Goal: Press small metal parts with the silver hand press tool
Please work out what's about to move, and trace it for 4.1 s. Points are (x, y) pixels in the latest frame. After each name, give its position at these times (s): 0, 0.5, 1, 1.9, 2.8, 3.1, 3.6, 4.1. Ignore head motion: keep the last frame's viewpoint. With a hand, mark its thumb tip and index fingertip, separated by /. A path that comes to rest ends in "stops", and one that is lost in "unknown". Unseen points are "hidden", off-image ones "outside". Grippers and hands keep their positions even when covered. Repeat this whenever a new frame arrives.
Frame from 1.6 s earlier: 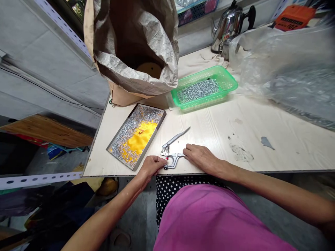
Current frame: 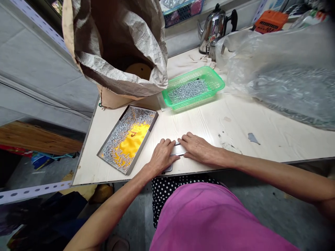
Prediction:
silver hand press tool: (176, 150) (175, 147) (163, 154) (159, 160) (163, 155) stops
small metal pin: hidden hidden hidden hidden hidden (151, 159) (159, 162) (159, 163)
left hand: (179, 156)/(177, 144) (176, 149)/(173, 145) (195, 166)/(190, 154) (182, 164)/(182, 154) (116, 151)/(118, 154) (148, 157)/(148, 159) (163, 161)/(157, 167) (164, 164)/(158, 169)
right hand: (185, 153)/(180, 144) (181, 145)/(181, 144) (177, 132)/(177, 134) (145, 156)/(139, 159) (176, 153)/(175, 156) (177, 157)/(176, 157) stops

